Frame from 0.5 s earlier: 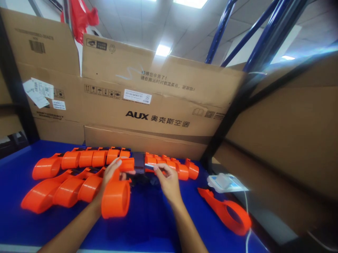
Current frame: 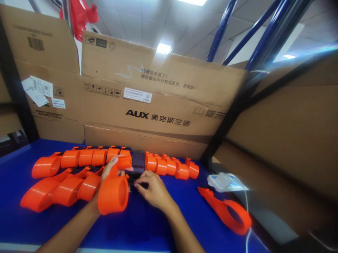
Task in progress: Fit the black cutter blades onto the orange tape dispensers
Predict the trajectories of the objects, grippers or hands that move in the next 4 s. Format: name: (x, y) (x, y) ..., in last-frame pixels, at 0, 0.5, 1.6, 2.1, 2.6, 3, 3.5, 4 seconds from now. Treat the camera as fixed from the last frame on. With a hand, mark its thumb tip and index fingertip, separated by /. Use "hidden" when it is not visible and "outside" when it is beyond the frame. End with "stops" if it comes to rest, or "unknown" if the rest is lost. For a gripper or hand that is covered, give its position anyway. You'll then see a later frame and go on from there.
orange tape dispenser: (114, 190) hidden (200, 202) (206, 206) stops
orange tape dispenser: (228, 212) (228, 212) (228, 212) (228, 204) (225, 194) (176, 172) (140, 191) (140, 197)
black cutter blade: hidden hidden hidden hidden hidden (159, 152) (135, 157) (138, 162)
right hand: (137, 184)/(135, 184) (142, 178)/(140, 179) (200, 201)/(201, 187) (222, 196)/(229, 193) (224, 188)/(228, 184) (173, 168)/(176, 161) (150, 166)/(145, 163) (145, 174)/(145, 178)

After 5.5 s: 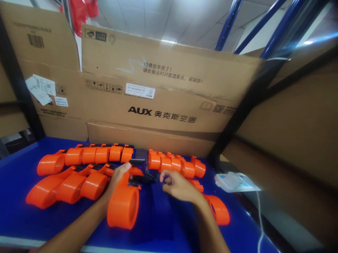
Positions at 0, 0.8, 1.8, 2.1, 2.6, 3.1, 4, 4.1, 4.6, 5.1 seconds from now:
orange tape dispenser: (124, 202) (142, 205) (135, 208) (137, 206) (137, 210) (137, 211) (129, 207) (131, 208) (134, 214) (130, 209)
black cutter blade: (138, 162) (143, 166) (139, 167) (138, 167) (139, 169) (139, 168) (134, 166) (135, 166) (140, 171) (137, 166)
left hand: (131, 163)/(134, 169) (142, 170)/(143, 170) (140, 168)/(141, 172) (142, 168)/(143, 168) (145, 171)/(145, 169) (142, 169)/(144, 170) (136, 164)/(138, 165) (138, 166)/(139, 166) (143, 171)/(146, 172) unknown
right hand: (165, 186)/(161, 183) (151, 174)/(151, 162) (147, 178)/(146, 162) (149, 179)/(145, 161) (150, 181)/(145, 165) (148, 178)/(146, 165) (164, 172)/(163, 175) (163, 178)/(160, 178) (150, 176)/(146, 166) (154, 171)/(153, 166)

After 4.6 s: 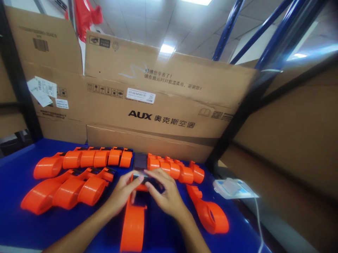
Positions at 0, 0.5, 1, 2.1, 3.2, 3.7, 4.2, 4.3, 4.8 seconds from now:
orange tape dispenser: (133, 221) (129, 216) (126, 211) (135, 217) hidden (131, 195) (159, 193) (181, 196) (192, 204)
black cutter blade: (139, 176) (136, 171) (133, 167) (145, 173) hidden hidden hidden hidden hidden
right hand: (150, 181)/(145, 171) (153, 176)/(152, 171) (147, 184)/(145, 183) (149, 174)/(148, 174) (140, 188)/(138, 189) (147, 181)/(142, 179) (158, 202)/(165, 179) (175, 200)/(183, 182) (187, 200)/(196, 190)

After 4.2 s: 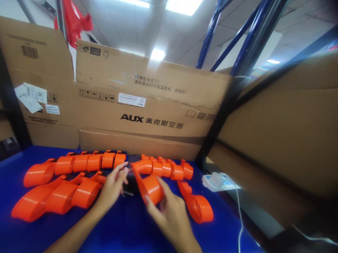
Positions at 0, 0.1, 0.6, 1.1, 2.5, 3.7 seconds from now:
orange tape dispenser: (148, 187) (168, 188) (179, 195) (180, 191) stops
orange tape dispenser: (120, 160) (120, 160) (121, 160) (120, 163) (141, 178) (135, 184)
left hand: (127, 169)/(128, 165) (132, 173)/(132, 168) (124, 165)/(129, 150) (118, 169)/(128, 152) (139, 159)/(141, 154) (135, 162)/(136, 159)
right hand: (150, 197)/(156, 177) (165, 194)/(172, 178) (177, 194)/(185, 185) (162, 185)/(166, 173) (144, 161)/(141, 157) (143, 169)/(143, 173)

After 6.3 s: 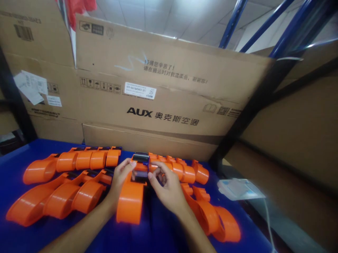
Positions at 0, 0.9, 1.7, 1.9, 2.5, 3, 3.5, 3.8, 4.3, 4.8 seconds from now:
orange tape dispenser: (130, 197) (139, 207) (141, 205) (141, 206) (140, 206) (133, 206) (135, 205) (137, 209) (138, 211) (146, 202)
black cutter blade: (140, 157) (142, 166) (140, 166) (140, 167) (141, 166) (141, 166) (140, 164) (142, 168) (143, 169) (147, 166)
left hand: (136, 162)/(135, 168) (146, 167)/(143, 172) (147, 166)/(145, 169) (147, 167)/(144, 170) (143, 164)/(145, 170) (141, 162)/(143, 170) (141, 162)/(141, 168) (145, 166)/(145, 170) (147, 169)/(147, 172) (149, 174)/(150, 165)
right hand: (151, 174)/(149, 165) (151, 176)/(148, 160) (152, 178)/(146, 163) (152, 180)/(146, 165) (149, 176)/(148, 167) (159, 169)/(153, 173) (163, 180)/(163, 181) (165, 183)/(159, 180) (157, 173)/(153, 162) (154, 169)/(152, 162)

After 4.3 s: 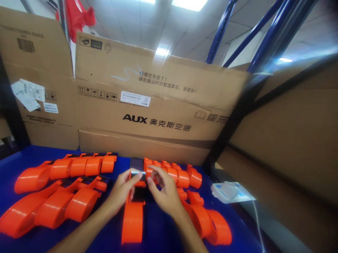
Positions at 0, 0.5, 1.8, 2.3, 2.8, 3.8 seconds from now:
orange tape dispenser: (133, 216) (141, 207) (122, 199) (123, 200) (125, 201) (133, 213)
black cutter blade: (138, 174) (142, 171) (131, 160) (133, 162) (136, 164) (143, 169)
left hand: (142, 173)/(142, 177) (143, 179)/(144, 170) (129, 164)/(132, 160) unknown
right hand: (151, 177)/(148, 167) (148, 174)/(146, 167) (146, 176)/(142, 175) (149, 174)/(145, 173) (150, 173)/(149, 163) (150, 171)/(149, 172)

